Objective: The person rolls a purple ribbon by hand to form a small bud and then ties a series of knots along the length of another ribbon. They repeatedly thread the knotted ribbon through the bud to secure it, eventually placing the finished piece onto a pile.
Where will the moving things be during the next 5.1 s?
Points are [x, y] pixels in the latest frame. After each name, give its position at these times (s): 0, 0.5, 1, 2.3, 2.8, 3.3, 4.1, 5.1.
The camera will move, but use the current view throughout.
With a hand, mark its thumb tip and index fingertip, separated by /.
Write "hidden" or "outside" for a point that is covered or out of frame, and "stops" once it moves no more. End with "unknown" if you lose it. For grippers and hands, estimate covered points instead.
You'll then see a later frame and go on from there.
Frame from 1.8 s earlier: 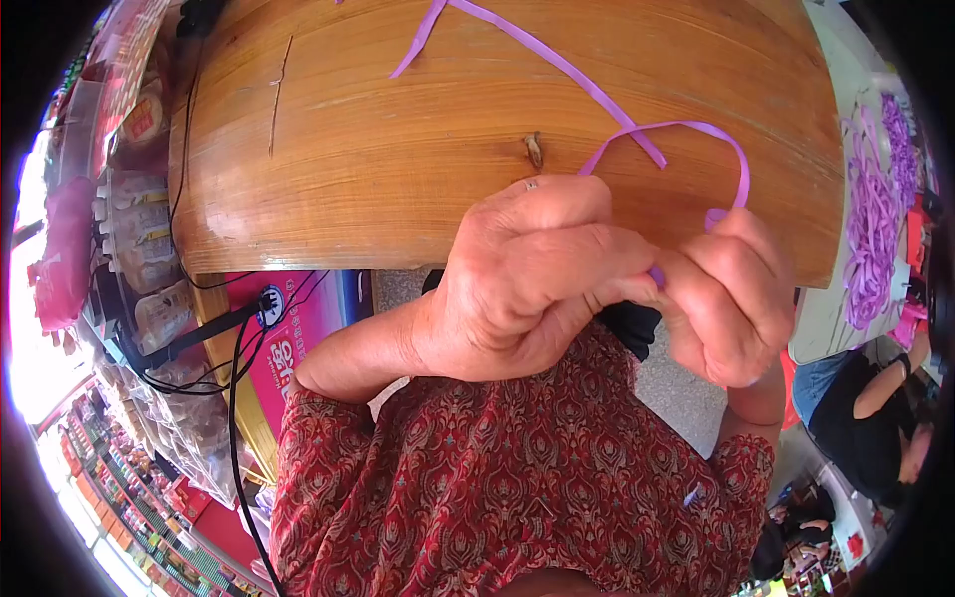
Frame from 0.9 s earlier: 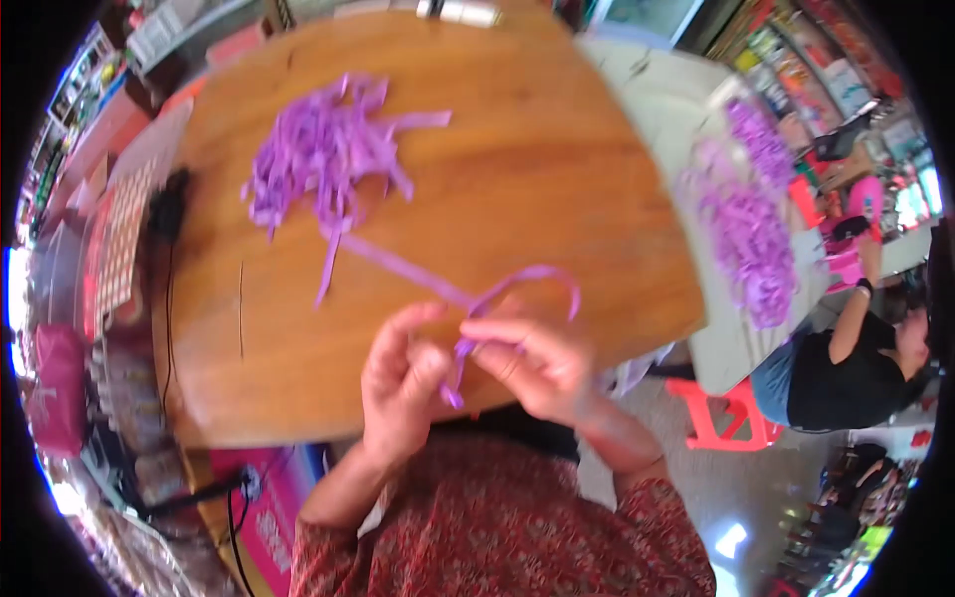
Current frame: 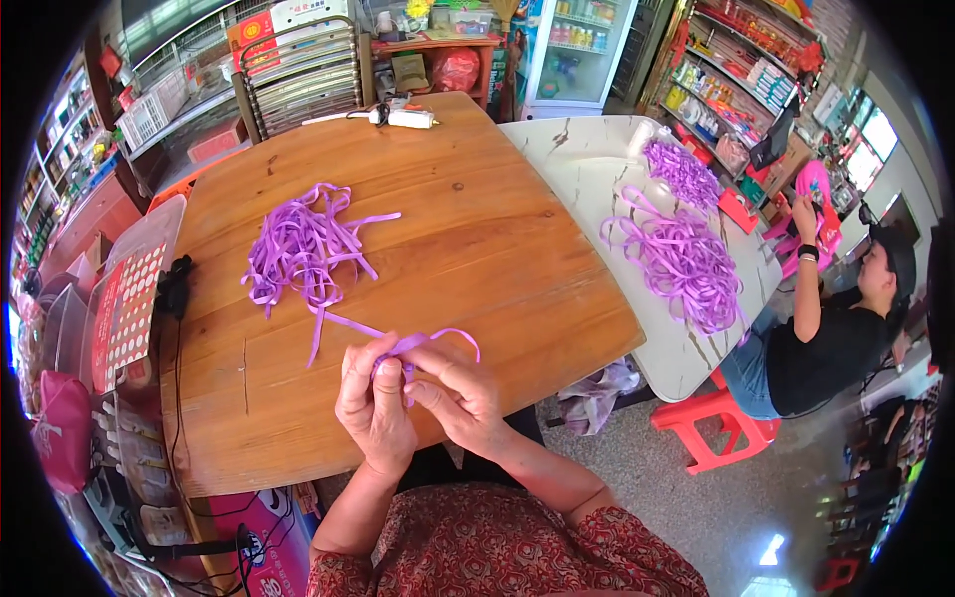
purple ribbon with clasp: [418, 340] [436, 355] [451, 406] [415, 400] [414, 402] [410, 400] [405, 395] [404, 404]
left hand: [393, 361]/[392, 337] [406, 374]/[423, 354] [369, 353]/[388, 343] [380, 314]/[390, 306] [393, 320]/[399, 320] [399, 326]/[401, 326] [404, 340]/[399, 334] [407, 337]/[403, 332]
right hand: [409, 386]/[403, 351] [428, 392]/[423, 372] [502, 367]/[484, 362] [400, 307]/[395, 287] [416, 316]/[408, 297] [418, 322]/[407, 304] [419, 336]/[408, 317] [416, 337]/[406, 307]

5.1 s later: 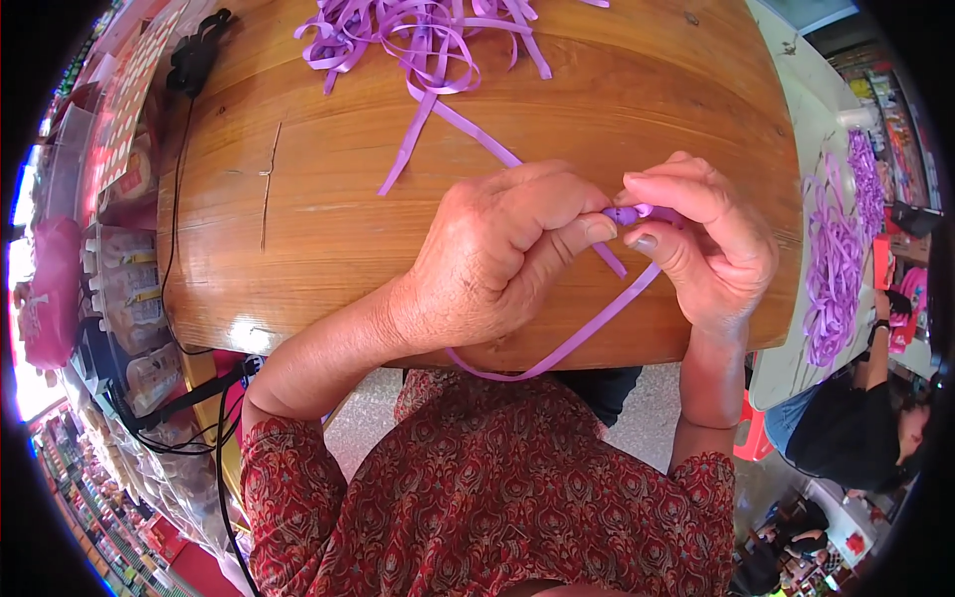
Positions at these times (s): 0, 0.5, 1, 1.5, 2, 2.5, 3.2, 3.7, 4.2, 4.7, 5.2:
purple ribbon with clasp: [555, 357] [555, 351] [550, 352] [554, 357] [550, 357] [552, 359] [559, 363] [562, 365] [553, 367] [607, 353] [584, 371]
left hand: [602, 231]/[598, 217] [562, 237]/[581, 219] [548, 251]/[571, 234] [591, 221]/[588, 207] [587, 213]/[588, 216] [581, 205]/[583, 227] [601, 253]/[602, 238] [598, 238]/[592, 228] [582, 301]/[588, 286] [589, 300]/[590, 272] [577, 195]/[583, 201]
right hand: [622, 243]/[635, 184] [617, 241]/[625, 209] [609, 240]/[614, 221] [613, 218]/[629, 173] [609, 224]/[627, 183] [635, 207]/[633, 203] [625, 234]/[639, 203] [596, 255]/[620, 202] [600, 322]/[625, 284] [629, 259]/[619, 290] [713, 177]/[677, 229]

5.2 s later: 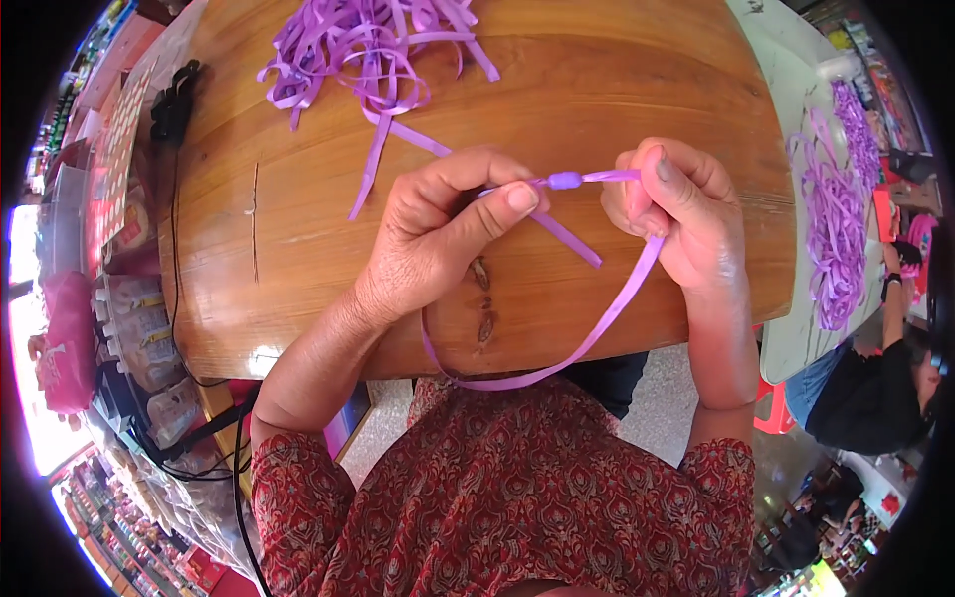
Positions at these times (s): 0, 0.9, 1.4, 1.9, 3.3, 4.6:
purple ribbon with clasp: [555, 367] [822, 236] [811, 165] hidden hidden hidden
purple ribbon with clasp: hidden hidden hidden hidden [626, 135] [578, 211]
left hand: [526, 193]/[535, 198] [480, 166]/[490, 151] [490, 171]/[490, 168] [556, 227]/[520, 223] [568, 198]/[538, 79] [557, 189]/[587, 152]

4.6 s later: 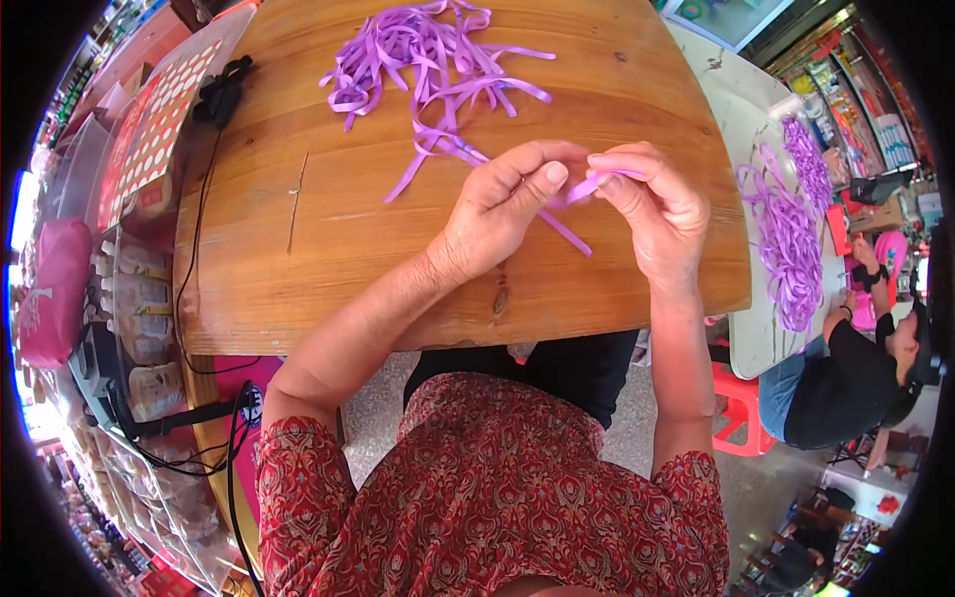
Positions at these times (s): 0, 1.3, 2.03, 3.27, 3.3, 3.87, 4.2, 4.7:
purple ribbon with clasp: [579, 190] [578, 212] [517, 190] [528, 206] [523, 204] [522, 205] [527, 199] [525, 207]
left hand: [566, 173]/[583, 155] [545, 230]/[565, 202] [555, 195]/[549, 189] [553, 216]/[551, 213] [555, 217]/[554, 214] [560, 198]/[560, 187] [563, 200]/[565, 192] [563, 205]/[568, 203]
right hand: [602, 180]/[598, 160] [590, 228]/[584, 212] [610, 217]/[604, 190] [598, 237]/[594, 231] [603, 242]/[597, 236] [580, 216]/[575, 178] [574, 204]/[569, 177] [576, 222]/[572, 195]

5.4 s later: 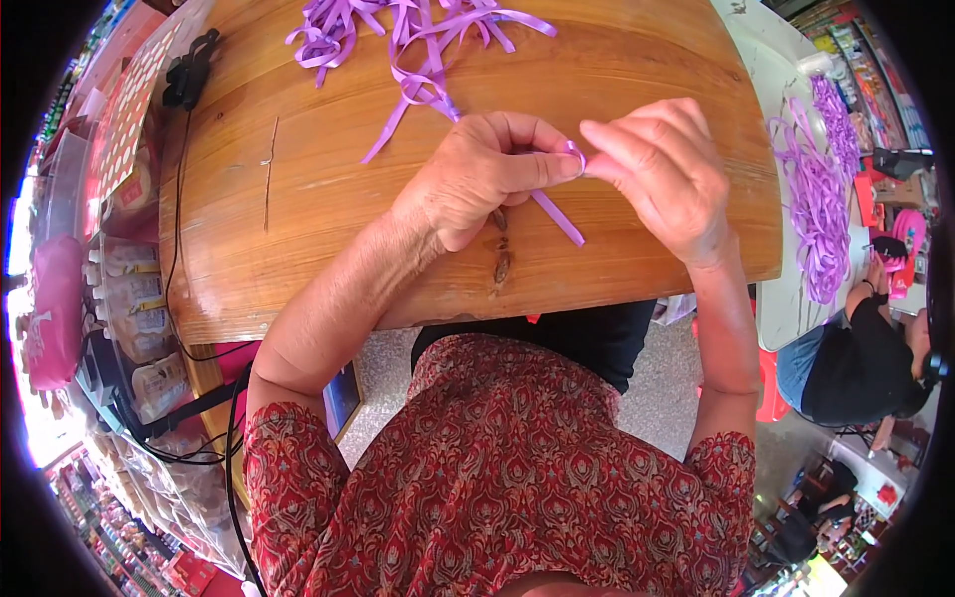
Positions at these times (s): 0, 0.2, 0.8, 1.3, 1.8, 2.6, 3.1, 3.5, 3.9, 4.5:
purple ribbon with clasp: [537, 152] [527, 147] [530, 144] [572, 130] [569, 139] [529, 162] [526, 165] [534, 179] stops
left hand: [576, 163]/[569, 163] [582, 155]/[573, 152] [574, 147]/[574, 139] [568, 141]/[575, 133] [569, 154]/[576, 146] [580, 163]/[592, 164] [580, 165]/[591, 166] [591, 192]/[594, 195] [586, 184]/[594, 185] [581, 180]/[582, 182]
right hand: [601, 167]/[596, 129] [604, 155]/[608, 124] [601, 147]/[594, 146] [602, 148]/[605, 130] [599, 162]/[601, 146] [625, 147]/[623, 136] [596, 188]/[594, 133] [641, 192]/[645, 176] [644, 198]/[645, 156] [613, 200]/[620, 156]

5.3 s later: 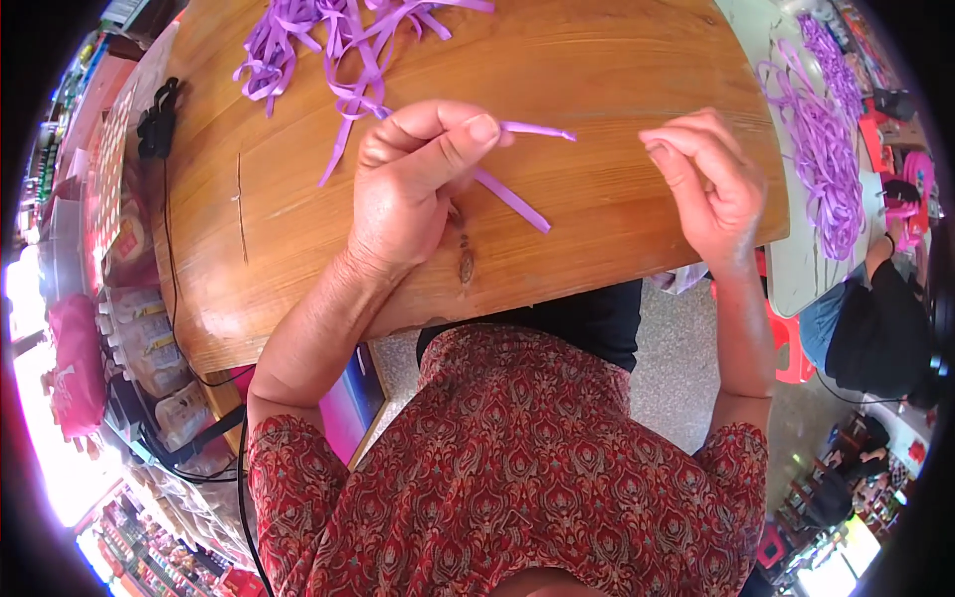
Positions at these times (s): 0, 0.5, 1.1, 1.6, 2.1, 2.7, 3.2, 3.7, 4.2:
purple ribbon with clasp: [510, 127] [505, 119] [349, 171] [420, 116] [434, 116] [421, 112] [405, 107] [417, 102] [424, 102]
right hand: [659, 142]/[657, 136] [573, 157]/[569, 148] [444, 209]/[428, 194] [683, 127]/[670, 111] [675, 148]/[665, 129] [687, 191]/[689, 177] [650, 174]/[642, 154] [680, 160]/[664, 139] [662, 180]/[673, 138]

